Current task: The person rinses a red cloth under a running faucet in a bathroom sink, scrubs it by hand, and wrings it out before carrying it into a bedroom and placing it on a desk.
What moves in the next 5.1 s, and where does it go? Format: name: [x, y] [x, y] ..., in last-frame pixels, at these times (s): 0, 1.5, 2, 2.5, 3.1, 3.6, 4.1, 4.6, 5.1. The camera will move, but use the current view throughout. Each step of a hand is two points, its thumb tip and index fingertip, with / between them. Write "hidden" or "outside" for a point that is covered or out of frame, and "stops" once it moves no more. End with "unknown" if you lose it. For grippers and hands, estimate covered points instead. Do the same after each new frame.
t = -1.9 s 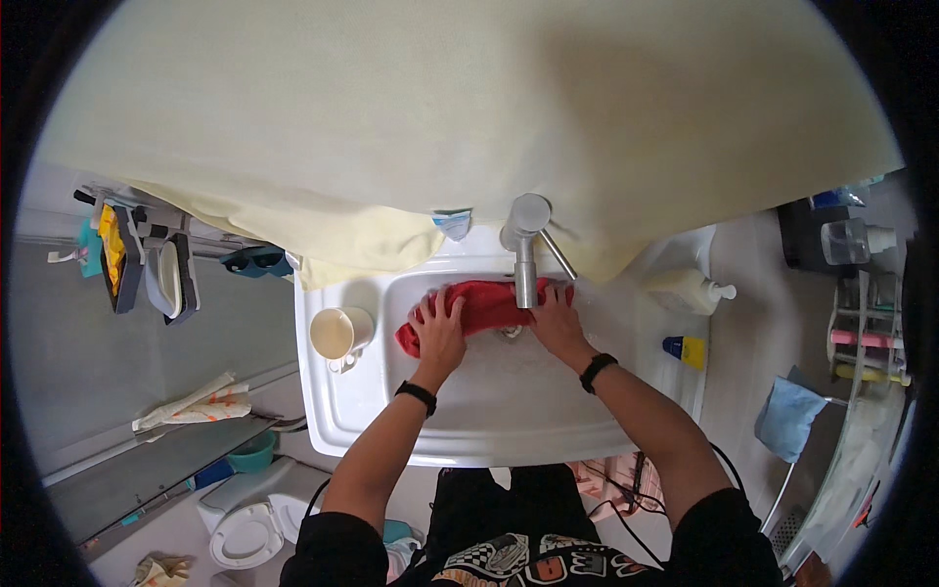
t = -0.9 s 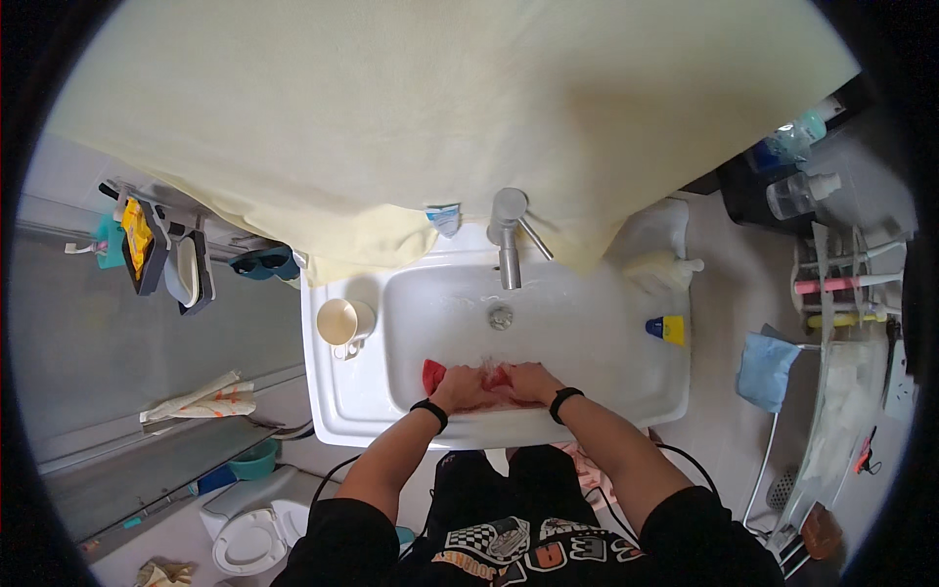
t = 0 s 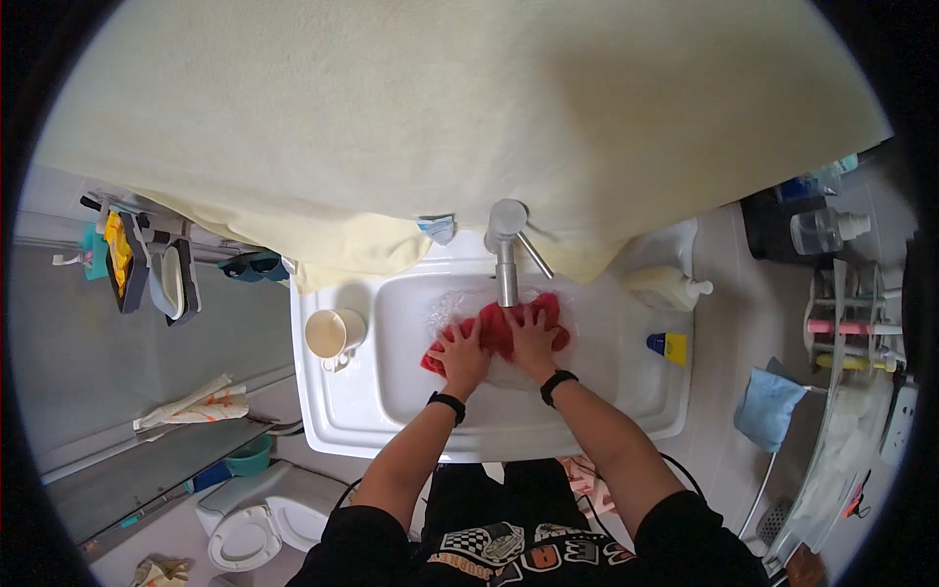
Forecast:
red cloth: [496, 330] [497, 333] [487, 323] [514, 351] [553, 359] [573, 349] [574, 370] [555, 321] [571, 331]
left hand: [488, 354]/[476, 321] [490, 373]/[482, 357] [461, 336]/[461, 317] [522, 340]/[500, 339] [491, 379]/[489, 347] [494, 339]/[499, 320] [504, 376]/[501, 339] [476, 323]/[491, 305] [464, 315]/[491, 302]
right hand: [518, 346]/[510, 309] [523, 337]/[511, 312] [521, 339]/[511, 320] [510, 360]/[521, 327] [609, 352]/[604, 336] [642, 342]/[643, 329] [647, 335]/[662, 321] [613, 318]/[623, 302] [631, 313]/[636, 299]

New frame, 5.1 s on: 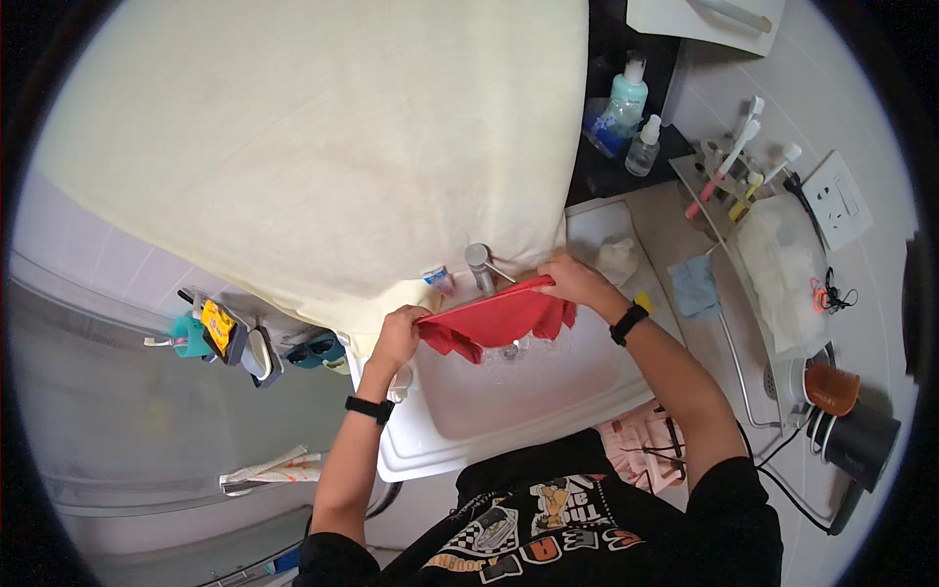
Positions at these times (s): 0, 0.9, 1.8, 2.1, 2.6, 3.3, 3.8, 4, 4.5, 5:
red cloth: [494, 318] [487, 356] [500, 396] [491, 368] [485, 354] [500, 400] [475, 336] [487, 368] [494, 398] [473, 333]
left hand: [414, 327]/[430, 314] [482, 393]/[475, 349] [502, 409]/[487, 406] [461, 392]/[466, 369] [487, 377]/[475, 340] [490, 416]/[481, 411] [462, 355]/[454, 327] [486, 389]/[480, 357] [487, 410]/[481, 407] [455, 359]/[456, 328]
right hand: [541, 291]/[544, 280] [520, 372]/[498, 331] [516, 401]/[516, 391] [526, 358]/[514, 346] [492, 373]/[484, 340] [516, 405]/[515, 395] [492, 341]/[487, 317] [497, 386]/[490, 354] [507, 404]/[508, 391] [498, 328]/[492, 321]

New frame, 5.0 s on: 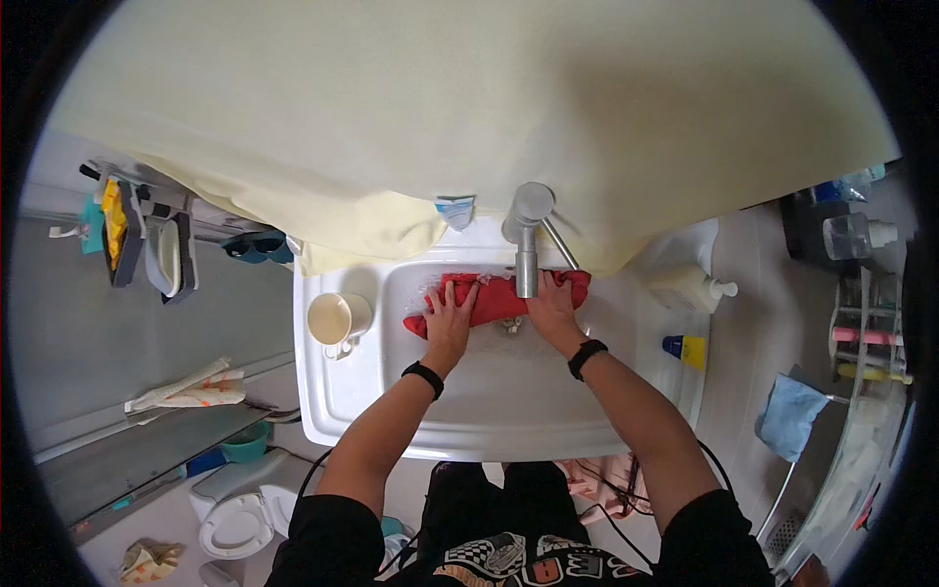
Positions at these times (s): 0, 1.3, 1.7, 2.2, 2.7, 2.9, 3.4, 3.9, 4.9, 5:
red cloth: [496, 298] [500, 341] [497, 322] [483, 388] [514, 375] [529, 366] [607, 399] [707, 413] [776, 468] [775, 459]
left hand: [461, 323]/[477, 284] [461, 346]/[471, 327] [500, 355]/[492, 313] [481, 405]/[468, 378] [476, 393]/[480, 347] [485, 389]/[487, 333] [643, 426]/[629, 343] [723, 432]/[778, 370] unknown
right hand: [532, 304]/[526, 291] [536, 341]/[530, 326] [503, 348]/[506, 303] [490, 395]/[497, 378] [556, 396]/[564, 364] [588, 392]/[599, 379] [653, 433]/[661, 378] [668, 470]/[688, 379] [766, 381]/[742, 347] [774, 360]/[754, 333]

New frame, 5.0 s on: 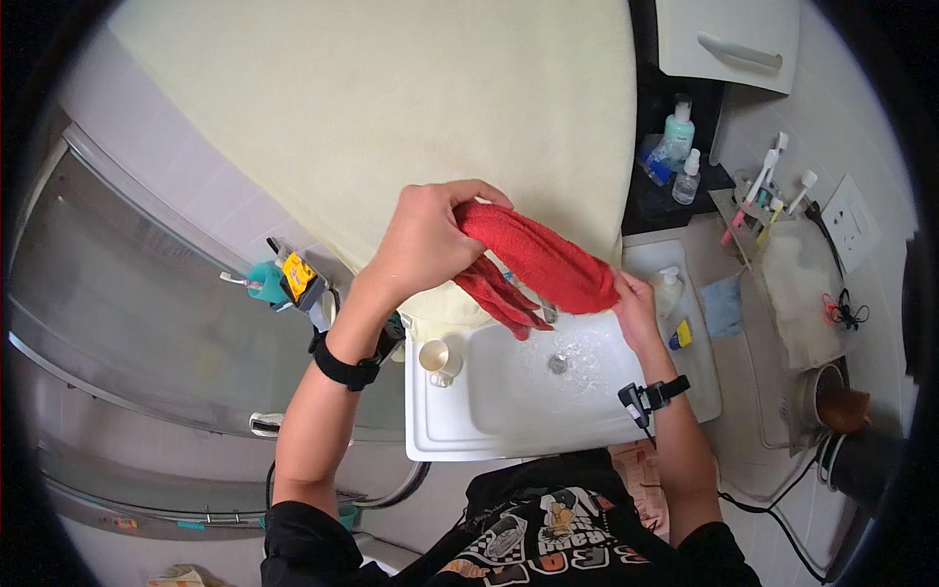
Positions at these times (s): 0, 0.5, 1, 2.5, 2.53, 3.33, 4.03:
red cloth: [525, 261] [501, 254] [515, 255] [523, 303] [525, 303] [535, 305] [538, 316]
left hand: [472, 241]/[499, 215] [482, 231]/[498, 203] [501, 226]/[525, 182] [524, 301]/[521, 266] [525, 300]/[525, 267] [529, 273]/[528, 267] [537, 288]/[523, 289]
right hand: [615, 269]/[600, 265] [617, 253]/[570, 262] [543, 279]/[526, 221] [520, 325]/[526, 271] [524, 328]/[531, 276] [530, 331]/[523, 320] [533, 337]/[548, 313]

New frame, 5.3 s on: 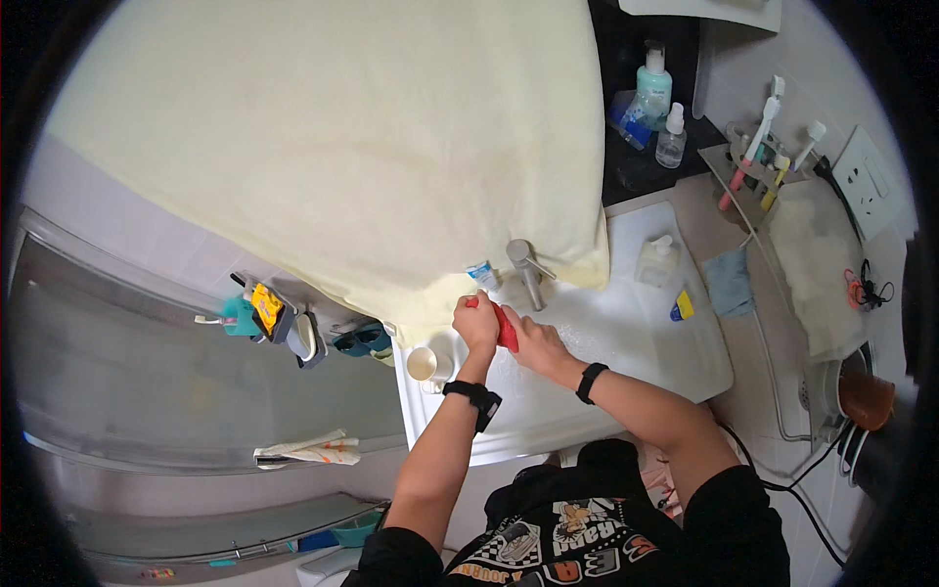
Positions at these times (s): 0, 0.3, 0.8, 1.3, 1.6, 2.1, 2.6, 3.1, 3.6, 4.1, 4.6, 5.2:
red cloth: [502, 326] [502, 312] [473, 322] [482, 326] [487, 328] [449, 345] [490, 326] [501, 329] [518, 362] [504, 376] [466, 410] [453, 425]
left hand: [484, 289]/[482, 298] [485, 273]/[487, 288] [440, 260]/[448, 282] [455, 287]/[469, 298] [458, 283]/[469, 293] [422, 323]/[428, 325] [480, 285]/[480, 306] [482, 294]/[489, 307] [505, 328]/[508, 339] [482, 360]/[493, 360] [430, 398]/[438, 397] [419, 413]/[427, 412]
right hand: [516, 344]/[511, 308] [514, 334]/[505, 299] [478, 345]/[488, 351] [479, 343]/[488, 313] [485, 354]/[487, 330] [471, 361]/[487, 374] [472, 343]/[476, 318] [494, 345]/[502, 324] [511, 380]/[521, 370] [505, 391]/[509, 387] [552, 358]/[559, 357] [534, 353]/[529, 348]

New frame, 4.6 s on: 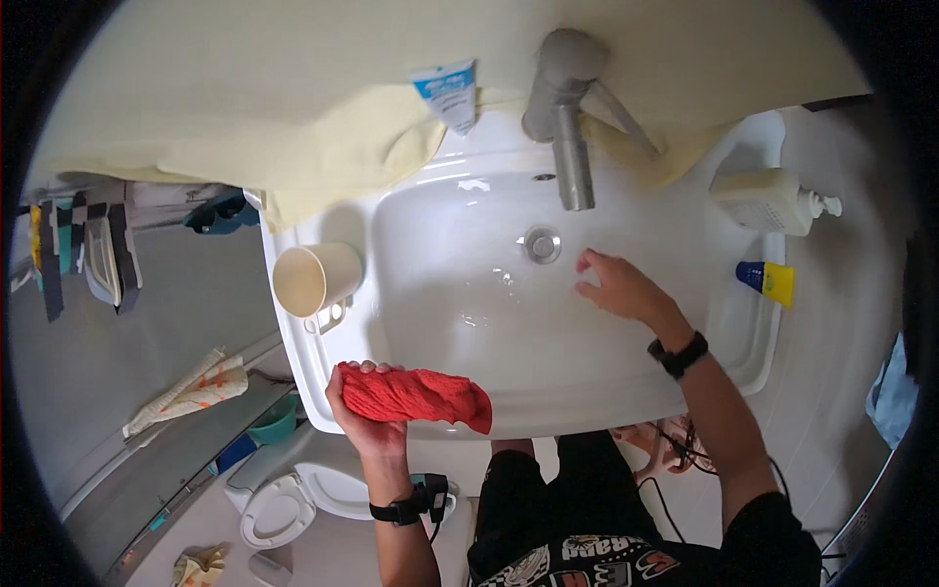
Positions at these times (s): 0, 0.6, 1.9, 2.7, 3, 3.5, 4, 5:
red cloth: [414, 396] [388, 427] [546, 406] [628, 435] hidden hidden hidden outside
metal pop-up drain stopper: [541, 245] [533, 249] [574, 270] stops
left hand: [334, 370]/[350, 369] [317, 400]/[331, 397] [522, 355]/[522, 326] [707, 380]/[676, 355] unknown
right hand: [577, 281]/[584, 277] [537, 258]/[526, 245] [589, 370]/[514, 408] [610, 463]/[645, 397] outside outside outside outside

